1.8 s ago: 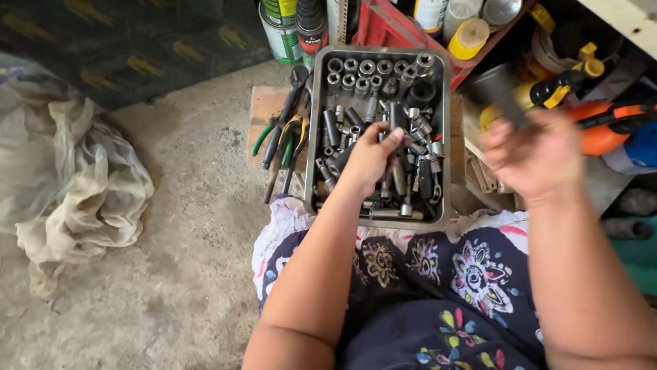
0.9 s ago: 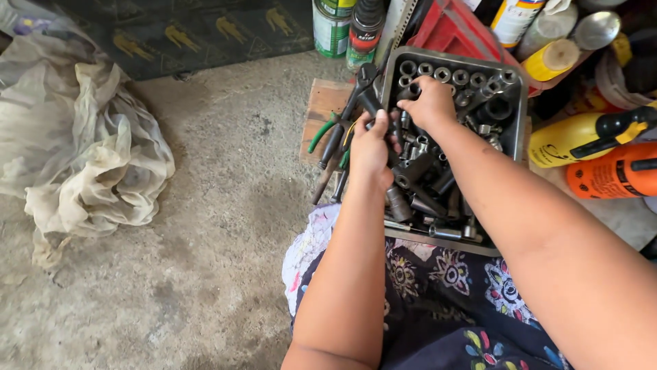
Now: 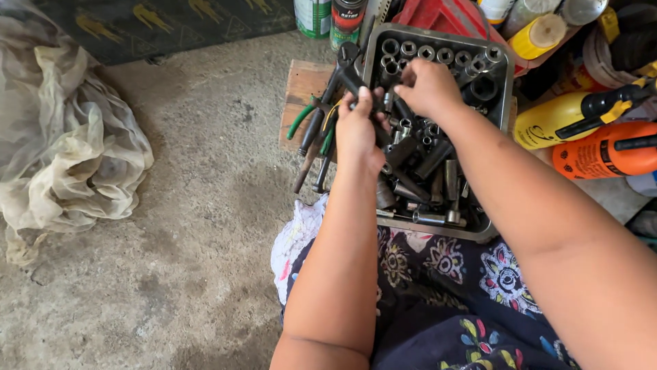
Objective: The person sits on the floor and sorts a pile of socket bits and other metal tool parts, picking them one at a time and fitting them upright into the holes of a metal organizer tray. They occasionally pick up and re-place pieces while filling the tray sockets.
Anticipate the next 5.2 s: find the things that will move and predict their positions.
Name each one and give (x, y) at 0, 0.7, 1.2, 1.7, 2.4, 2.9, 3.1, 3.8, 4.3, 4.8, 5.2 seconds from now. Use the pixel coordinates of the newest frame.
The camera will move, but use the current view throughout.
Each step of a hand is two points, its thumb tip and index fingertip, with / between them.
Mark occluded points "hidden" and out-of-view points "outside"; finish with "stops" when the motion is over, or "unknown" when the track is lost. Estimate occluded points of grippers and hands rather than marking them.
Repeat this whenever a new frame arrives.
long black deep socket: (355, 86) (378, 71) hidden hidden hidden (453, 192) stops
smooth black deep socket: hidden hidden hidden hidden hidden hidden hidden (313, 94) (312, 97) (318, 97) (348, 97)
short dark socket: hidden (460, 72) (480, 170) (469, 167) hidden hidden hidden hidden hidden hidden hidden
steel socket: hidden hidden hidden hidden (465, 114) (460, 102) (454, 97) (396, 67) (395, 74) (395, 76) hidden
small chrome socket: hidden hidden hidden hidden hidden hidden hidden hidden hidden (388, 111) (405, 83)
left hand: (363, 90)/(361, 89) (390, 84)/(378, 79) (448, 194)/(455, 188) (447, 186)/(453, 177) (465, 182)/(471, 175) (378, 87)/(379, 70) (374, 81)/(374, 79) (285, 93)/(298, 82) (281, 93)/(294, 85) (287, 91)/(304, 83) (320, 85)/(341, 81)
right hand: (395, 89)/(405, 77) (452, 85)/(451, 76) (475, 183)/(475, 165) (477, 180)/(474, 154) (456, 128)/(466, 111) (459, 111)/(464, 90) (451, 110)/(456, 89) (387, 76)/(389, 57) (388, 88)/(398, 69) (387, 115)/(400, 102) (396, 92)/(409, 71)

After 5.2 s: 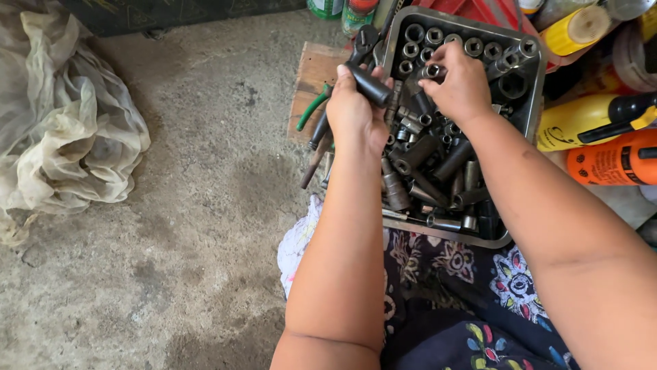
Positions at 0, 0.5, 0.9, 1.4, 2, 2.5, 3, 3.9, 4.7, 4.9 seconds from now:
smooth black deep socket: (369, 84) (367, 82) (362, 82) (364, 83) (374, 89) (432, 97) (378, 83) stops
black socket extension bar: hidden hidden hidden hidden (548, 122) (466, 80) (440, 65) (397, 39) stops
long chrome socket: hidden hidden (446, 93) (446, 93) (446, 93) hidden hidden (586, 54) (541, 57) (538, 61)
left hand: (339, 70)/(362, 66) (337, 67)/(358, 62) (331, 70)/(351, 64) (333, 68)/(354, 63) (347, 63)/(370, 62) (460, 79)/(446, 83) (402, 54)/(397, 59) (392, 56)/(381, 63) stops
right hand: (420, 82)/(437, 59) (415, 81)/(429, 57) (466, 94)/(471, 83) (453, 128)/(467, 112) (589, 116)/(595, 111) (485, 53)/(492, 45) (433, 94)/(462, 66) (557, 64)/(568, 53) (520, 70)/(537, 55) (518, 76)/(534, 59)

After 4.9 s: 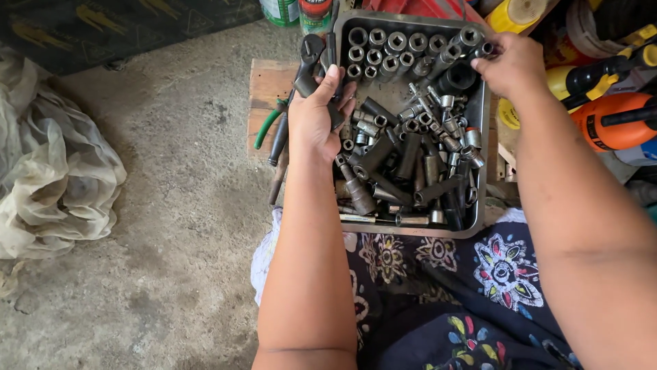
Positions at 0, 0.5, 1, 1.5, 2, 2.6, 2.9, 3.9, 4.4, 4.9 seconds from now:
smooth black deep socket: (319, 101) (315, 104) (312, 107) (306, 106) (405, 116) (354, 134) (348, 135) (351, 151) stops
black socket extension bar: (333, 53) (331, 53) (332, 54) (329, 53) (441, 116) (476, 132) (480, 129) (502, 122) stops
left hand: (332, 70)/(329, 76) (333, 69)/(329, 73) (331, 69)/(326, 76) (331, 69)/(327, 72) (434, 122)/(409, 113) (341, 148)/(330, 124) (338, 147)/(320, 132) (386, 117)/(381, 117) (372, 126)/(363, 115) (340, 79)/(339, 73)
right hand: (474, 65)/(488, 45) (453, 113)/(466, 106) (437, 107)/(451, 101) (424, 139)/(435, 129) (483, 116)/(454, 110) (486, 85)/(471, 91) (494, 81)/(478, 88) (517, 68)/(503, 76) (529, 68)/(511, 74) (521, 70)/(503, 78)

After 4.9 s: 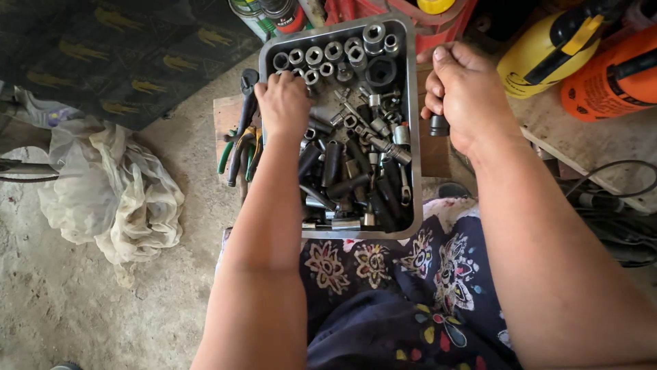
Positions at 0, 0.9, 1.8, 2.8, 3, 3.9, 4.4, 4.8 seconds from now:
left hand: (301, 98)/(300, 92) (376, 114)/(362, 107) (335, 121)/(338, 108) (338, 102)/(345, 102) (281, 124)/(297, 118) (346, 112)/(346, 111) (344, 108)/(347, 90) (336, 99)/(334, 90)
right hand: (437, 52)/(421, 65) (436, 50)/(419, 64) (428, 55)/(414, 70) (423, 58)/(409, 73) (427, 58)/(413, 73) (421, 59)/(408, 72) stops

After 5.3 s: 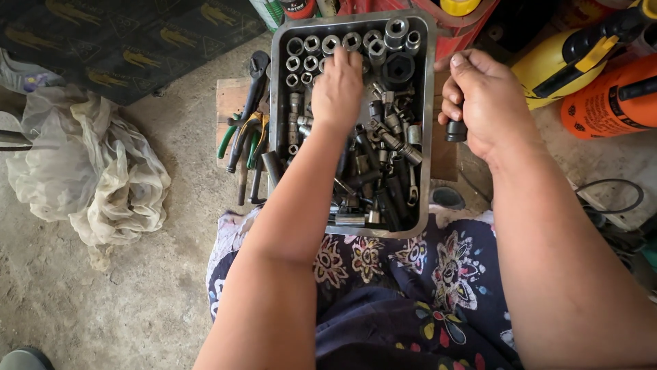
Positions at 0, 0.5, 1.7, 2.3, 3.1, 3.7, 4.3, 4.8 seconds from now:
black socket extension bar: (457, 121) (460, 120) (465, 123) (457, 125) (475, 117) (481, 122) (458, 131) (444, 112)
short chrome socket: (414, 134) (414, 134) (414, 134) (414, 134) (369, 109) (340, 94) (354, 86) (365, 80)
left hand: (349, 81)/(352, 66) (396, 105)/(388, 87) (344, 91)/(343, 95) (313, 98)/(304, 90) (430, 129)/(421, 127) (339, 98)/(342, 82) (369, 96)/(370, 92) (353, 90)/(352, 71)
right hand: (457, 57)/(439, 71) (461, 56)/(443, 70) (464, 57)/(448, 73) (452, 63)/(438, 78) (476, 51)/(461, 65) (486, 56)/(469, 69) (449, 77)/(436, 88) (460, 70)/(450, 73)

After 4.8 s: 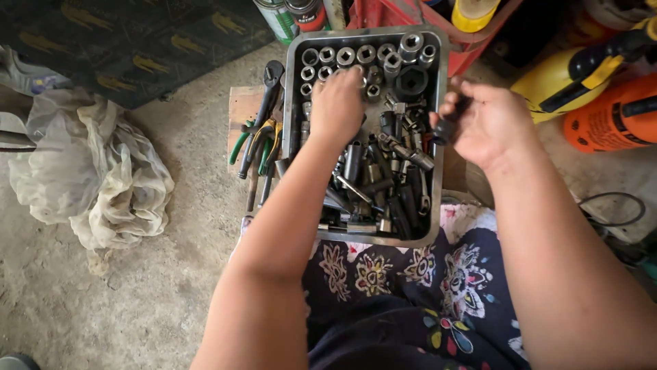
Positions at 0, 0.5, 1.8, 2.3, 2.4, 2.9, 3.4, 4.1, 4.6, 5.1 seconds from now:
black socket extension bar: (449, 122) (435, 127) (274, 103) hidden hidden hidden hidden hidden hidden hidden
thick black impact socket: (352, 163) (350, 121) (340, 99) (269, 124) (270, 124) (250, 126) (254, 127) (262, 126) stops
slim black deep socket: hidden hidden (316, 121) (311, 125) (310, 125) (305, 129) (301, 132) (309, 130) stops
small silver socket: hidden hidden hidden hidden hidden (408, 72) (402, 89) (398, 81) (398, 81) hidden
gray steel socket: hidden hidden hidden hidden (433, 163) (433, 163) (433, 163) (433, 163) (431, 138) (336, 112)
left hand: (358, 97)/(358, 79) (353, 141)/(352, 128) (283, 97)/(296, 103) (257, 88)/(273, 99) (256, 90)/(271, 96) (239, 96)/(256, 100) (243, 97)/(262, 98) (250, 96)/(271, 102) (249, 93)/(267, 103) (247, 94)/(267, 98)
right hand: (465, 83)/(456, 85) (443, 104)/(430, 107) (363, 94)/(377, 86) (335, 138)/(348, 127) (331, 147)/(344, 130) (417, 76)/(435, 60) (412, 91)/(422, 84) (454, 95)/(464, 88) (444, 141)/(457, 122) (363, 113)/(362, 93)

